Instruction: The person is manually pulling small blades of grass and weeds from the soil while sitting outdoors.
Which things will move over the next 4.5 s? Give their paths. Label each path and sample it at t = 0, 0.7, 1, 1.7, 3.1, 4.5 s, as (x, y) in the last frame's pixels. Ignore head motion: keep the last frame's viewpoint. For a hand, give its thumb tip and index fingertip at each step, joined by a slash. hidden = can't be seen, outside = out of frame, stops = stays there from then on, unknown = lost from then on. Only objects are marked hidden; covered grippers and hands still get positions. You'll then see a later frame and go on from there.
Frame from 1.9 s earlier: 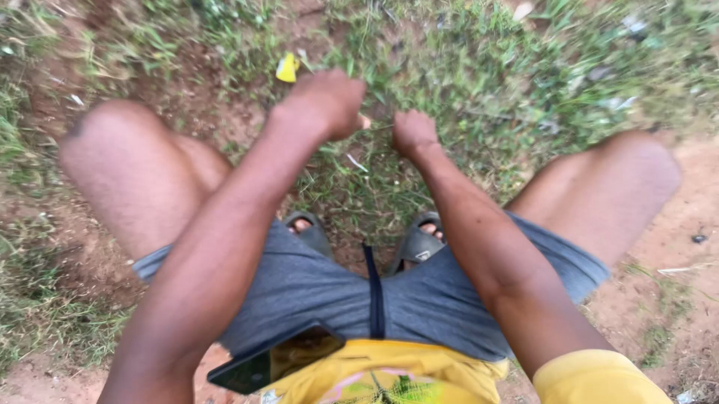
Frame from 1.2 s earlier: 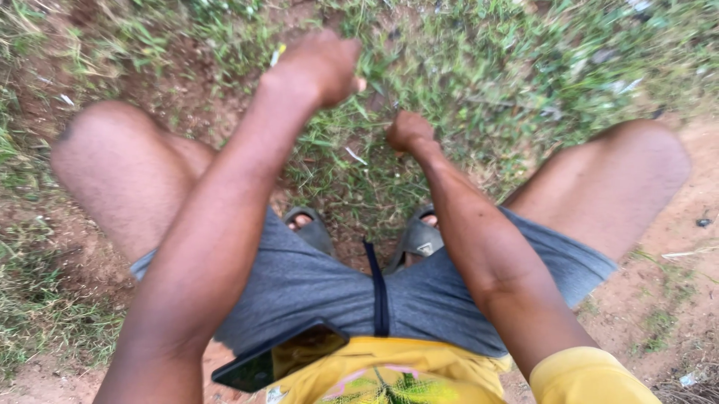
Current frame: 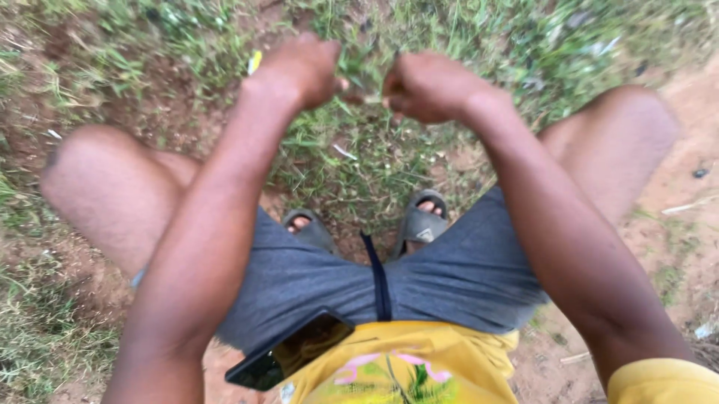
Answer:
small tuft of green grass: (364, 74) (316, 55) hidden hidden hidden hidden
left hand: (343, 82)/(327, 60) (320, 73)/(302, 55) (318, 69)/(299, 49) (303, 76)/(291, 61) (300, 78)/(288, 65) (309, 88)/(297, 67)
right hand: (391, 101)/(395, 108) (369, 129)/(363, 126) (324, 132)/(305, 114) (324, 116)/(318, 120) (327, 117)/(333, 130) (337, 112)/(339, 140)

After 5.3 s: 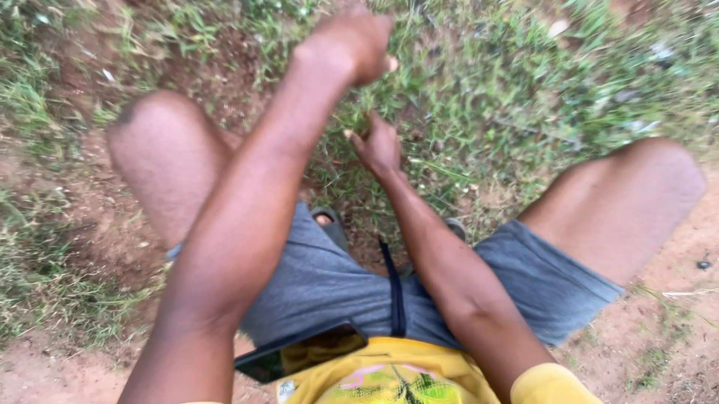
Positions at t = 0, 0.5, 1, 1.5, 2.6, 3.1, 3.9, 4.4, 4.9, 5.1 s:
light green leafy grass tuft: (359, 117) (359, 117) (359, 117) (359, 117) (359, 117) (359, 117) hidden hidden (359, 106) (318, 97)
left hand: (390, 68)/(375, 46) (391, 71)/(374, 52) (388, 70)/(372, 51) (380, 68)/(366, 50) (379, 69)/(376, 37) (383, 65)/(373, 41) (371, 47)/(361, 37) (378, 45)/(369, 40) (372, 48)/(361, 22) (359, 54)/(364, 14)
right hand: (348, 133)/(365, 116) (353, 125)/(360, 124) (351, 124)/(361, 130) (351, 126)/(363, 123) (351, 126)/(359, 148) (354, 128)/(356, 145) (376, 86)/(366, 95) (367, 89)/(355, 101) (346, 124)/(353, 124) (307, 122)/(314, 110)

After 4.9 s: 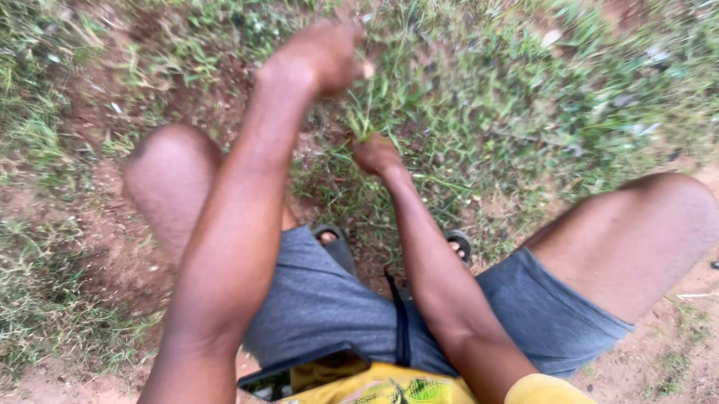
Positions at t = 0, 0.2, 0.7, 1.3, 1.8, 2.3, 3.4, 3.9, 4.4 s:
light green leafy grass tuft: (359, 123) (318, 117) (288, 126) (244, 138) stops
left hand: (367, 73)/(356, 49) (354, 79)/(358, 40) (358, 77)/(352, 51) (366, 81)/(363, 59) (371, 83)/(369, 52) (371, 82)/(365, 62) (382, 86)/(379, 62) (430, 108)/(463, 83) (278, 22)/(276, 17)
right hand: (347, 141)/(354, 140) (308, 141)/(315, 128) (394, 120)/(396, 118) (398, 111)/(387, 120) (387, 113)/(381, 115) (393, 113)/(387, 116) (441, 131)/(458, 139) (454, 103)/(454, 104) (420, 130)/(432, 132)

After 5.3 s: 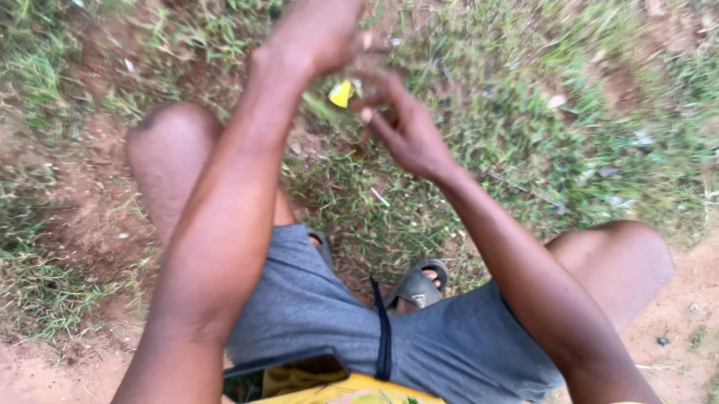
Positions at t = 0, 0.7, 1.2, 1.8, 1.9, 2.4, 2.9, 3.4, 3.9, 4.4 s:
left hand: (368, 53)/(359, 41) (385, 44)/(380, 36) (357, 47)/(370, 43) (364, 56)/(373, 38) (380, 65)/(374, 50) (371, 71)/(367, 63) (382, 75)/(372, 64) (388, 74)/(378, 59) (382, 77)/(368, 72) (381, 78)/(364, 75)
right hand: (354, 128)/(353, 91) (343, 165)/(342, 159) (355, 169)/(357, 165) (345, 162)/(357, 178) (347, 161)/(357, 173) (365, 142)/(368, 159) (362, 146)/(371, 163) (347, 180)/(363, 192) (355, 187)/(359, 203) (370, 163)/(375, 182)

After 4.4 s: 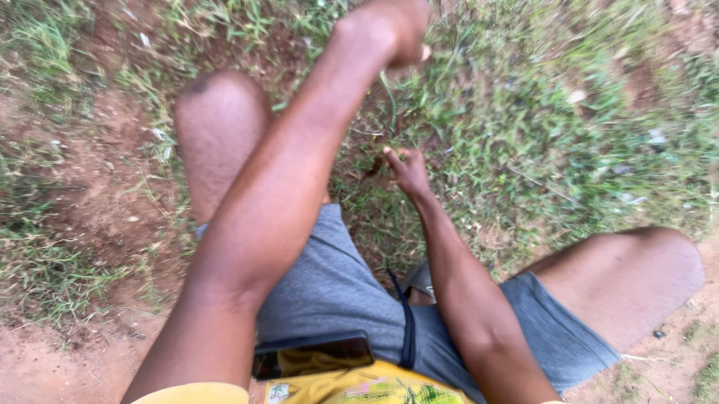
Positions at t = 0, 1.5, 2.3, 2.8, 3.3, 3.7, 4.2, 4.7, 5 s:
left hand: (417, 57)/(399, 54) (418, 62)/(419, 38) (422, 59)/(420, 45) (430, 62)/(423, 40) (426, 65)/(422, 42) (426, 66)/(419, 51) (427, 69)/(425, 39) (432, 68)/(438, 24) (427, 70)/(438, 24)
right hand: (387, 149)/(391, 168) (366, 162)/(376, 172) (395, 169)/(399, 171) (369, 150)/(389, 163) (383, 170)/(383, 171) (389, 126)/(380, 142) (382, 147)/(396, 158) (371, 160)/(380, 159) (386, 153)/(395, 159)

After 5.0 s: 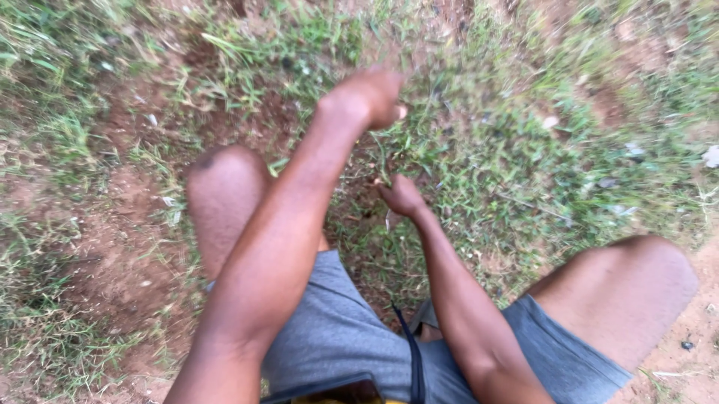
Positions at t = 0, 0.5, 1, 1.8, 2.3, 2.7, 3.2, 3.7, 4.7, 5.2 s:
left hand: (398, 116)/(404, 75) (397, 113)/(388, 101) (397, 111)/(386, 99) (401, 111)/(394, 95) (402, 111)/(396, 102) (402, 114)/(397, 97) (399, 115)/(398, 99) (400, 113)/(399, 99) (399, 114)/(398, 95) (405, 117)/(399, 92)
right hand: (378, 187)/(387, 191) (375, 177)/(392, 168) (359, 196)/(372, 172) (372, 180)/(376, 160) (400, 148)/(402, 139) (407, 154)/(411, 155) (394, 148)/(414, 155) (403, 146)/(405, 163) (392, 164)/(394, 185) (427, 139)/(420, 164)

